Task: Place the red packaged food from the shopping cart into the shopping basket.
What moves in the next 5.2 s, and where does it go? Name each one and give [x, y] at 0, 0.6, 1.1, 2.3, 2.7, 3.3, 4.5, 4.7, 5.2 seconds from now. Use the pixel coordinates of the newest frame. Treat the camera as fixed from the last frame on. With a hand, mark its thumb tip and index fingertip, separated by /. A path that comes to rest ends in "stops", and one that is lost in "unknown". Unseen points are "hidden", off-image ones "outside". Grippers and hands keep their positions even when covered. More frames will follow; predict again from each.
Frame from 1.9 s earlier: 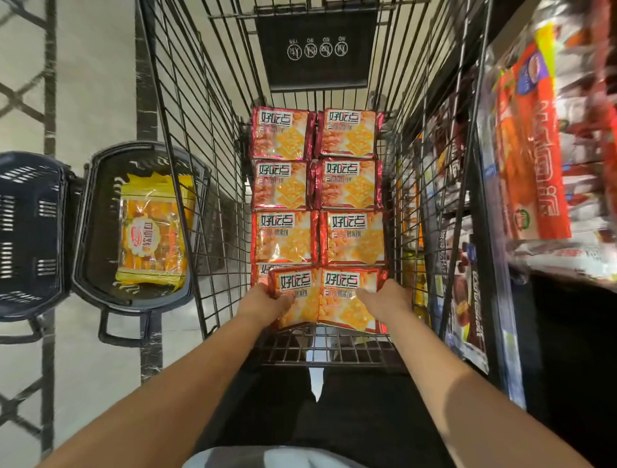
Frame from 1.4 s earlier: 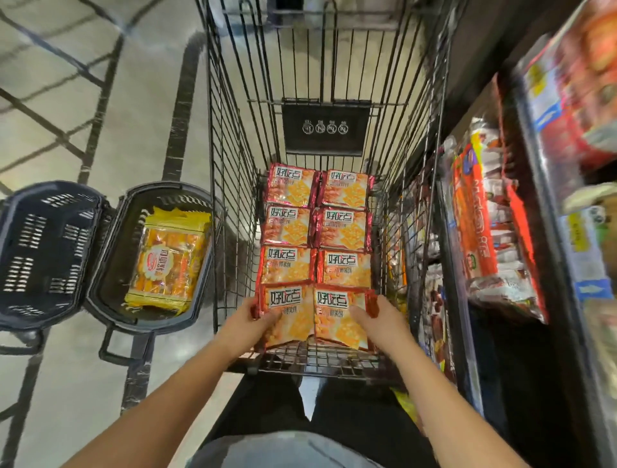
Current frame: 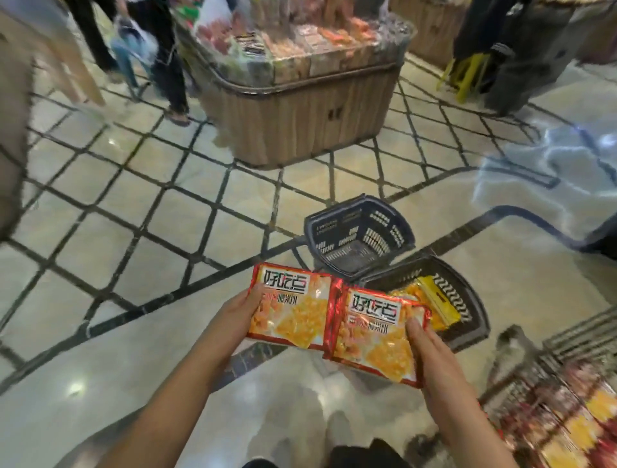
red and orange cracker packet: [291, 307] [299, 208] [334, 178] [341, 226] [333, 250] [329, 257] stops
red and orange cracker packet: [379, 334] [358, 218] [377, 198] [363, 231] [349, 258] [339, 273] [340, 277] [341, 275] [341, 262]
left hand: [263, 279]/[281, 288] [284, 186]/[293, 198] [330, 157]/[334, 170] [341, 215]/[339, 220] [332, 242]/[332, 244] [326, 255]/[324, 257] [329, 261]/[330, 259] [319, 260]/[324, 258] [353, 226]/[364, 220]
right hand: [410, 316]/[403, 311] [378, 215]/[367, 222] [396, 201]/[390, 209] [371, 234]/[373, 241] [356, 260]/[357, 267] [348, 278]/[348, 283] [340, 281]/[344, 284] [340, 278]/[344, 283] [355, 237]/[366, 233]

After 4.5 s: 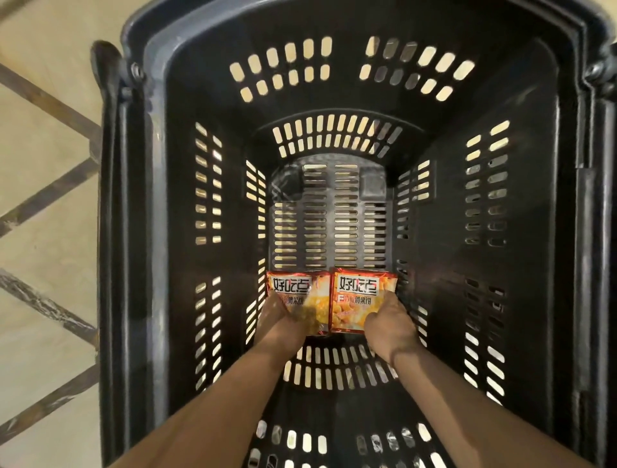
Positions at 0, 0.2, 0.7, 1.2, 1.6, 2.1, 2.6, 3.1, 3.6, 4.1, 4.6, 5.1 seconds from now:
red and orange cracker packet: [362, 301] [362, 301] [364, 359] stops
left hand: [309, 311]/[298, 295] [293, 341]/[281, 299] [331, 326]/[312, 212] unknown
right hand: [377, 314]/[380, 296] [376, 317]/[381, 300] [391, 345]/[394, 248] unknown

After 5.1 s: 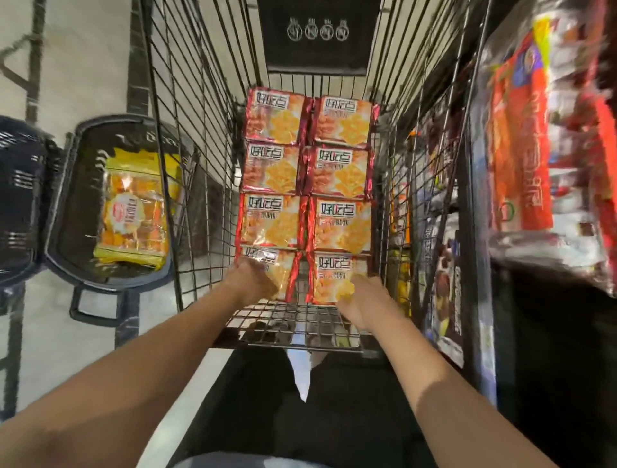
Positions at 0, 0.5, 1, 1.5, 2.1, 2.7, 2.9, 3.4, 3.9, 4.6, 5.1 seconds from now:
red and orange cracker packet: [267, 273] [276, 278] [279, 280] [273, 278] [236, 271] [34, 398] outside outside outside outside outside
red and orange cracker packet: [339, 279] [341, 280] [339, 282] [333, 282] [342, 271] [159, 294] [44, 386] outside outside outside outside
left hand: [278, 289]/[259, 273] [266, 282]/[262, 288] [274, 277]/[265, 283] [268, 275]/[266, 286] [190, 271]/[203, 260] outside outside outside outside outside outside
right hand: [339, 299]/[353, 278] [345, 290]/[374, 275] [343, 286]/[360, 288] [337, 285]/[344, 294] [359, 271]/[364, 254] [152, 283]/[175, 239] outside/[40, 326] outside outside outside outside

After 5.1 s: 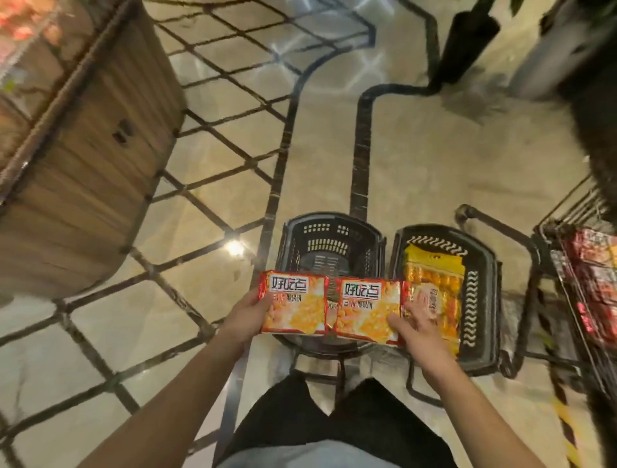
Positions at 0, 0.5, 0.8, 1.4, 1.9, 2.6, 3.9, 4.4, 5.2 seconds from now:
red and orange cracker packet: [294, 303] [307, 294] [307, 303] [308, 309] [307, 310] [307, 307] [309, 311] [309, 311] hidden
red and orange cracker packet: [367, 310] [353, 296] [343, 302] [337, 312] stops
left hand: [271, 290]/[278, 291] [293, 287]/[295, 284] [296, 294]/[295, 292] [298, 302]/[298, 300] [308, 313]/[298, 307] [310, 311]/[298, 301] [318, 289]/[318, 267] [357, 273]/[367, 233] outside
right hand: [389, 313]/[394, 299] [363, 297]/[367, 288] [352, 304]/[355, 300] [345, 313]/[349, 311] [347, 317]/[349, 314] [342, 317]/[345, 313] [336, 300]/[341, 275] [380, 268]/[390, 235] outside

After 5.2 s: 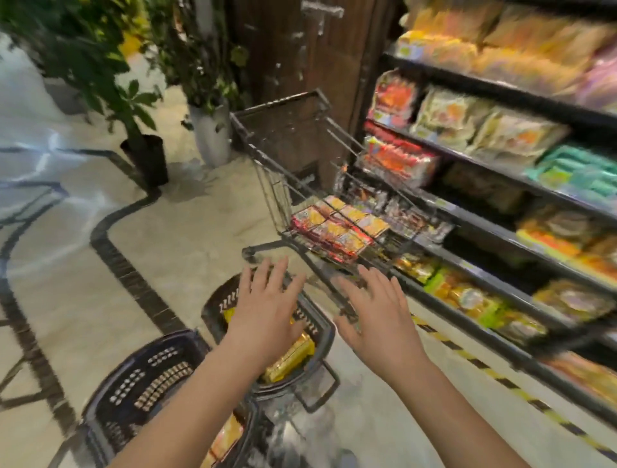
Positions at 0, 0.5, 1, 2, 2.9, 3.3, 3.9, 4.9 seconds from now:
red and orange cracker packet: [351, 242] [351, 242] [351, 242] [351, 242] [351, 242] [353, 243] [354, 243] [367, 194]
red and orange cracker packet: [373, 226] [373, 226] [373, 226] [373, 226] [373, 226] [373, 226] [372, 225] [387, 167]
left hand: [310, 312]/[305, 261] [482, 302]/[479, 256] [472, 248]/[464, 216] [399, 193]/[382, 179] [369, 227]/[351, 229] [359, 241]/[356, 246] [358, 240]/[352, 247] [371, 186]/[363, 195]
right hand: [334, 313]/[339, 274] [502, 301]/[505, 265] [493, 242]/[489, 214] [406, 184]/[393, 175] [382, 203]/[371, 200] [382, 218]/[372, 214] [376, 224]/[379, 228] [392, 158]/[382, 170]

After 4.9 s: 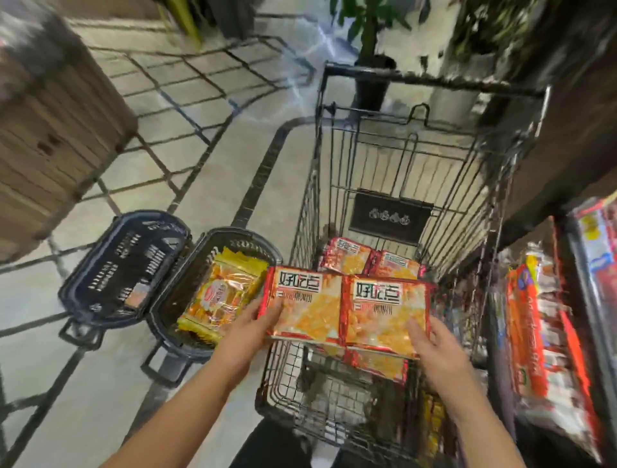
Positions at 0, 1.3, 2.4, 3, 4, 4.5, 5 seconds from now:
red and orange cracker packet: [305, 306] outside outside [19, 249] [134, 291] stops
red and orange cracker packet: [388, 316] outside [28, 264] [48, 256] [153, 295] stops
left hand: [282, 301]/[284, 298] outside outside [9, 242]/[16, 242] [124, 286]/[129, 283] [125, 298]/[125, 288] [125, 296]/[127, 287]
right hand: [407, 313]/[407, 310] outside [42, 261]/[57, 259] [56, 255]/[78, 256] [160, 296]/[168, 296] [159, 302]/[165, 302] [157, 305]/[165, 304]

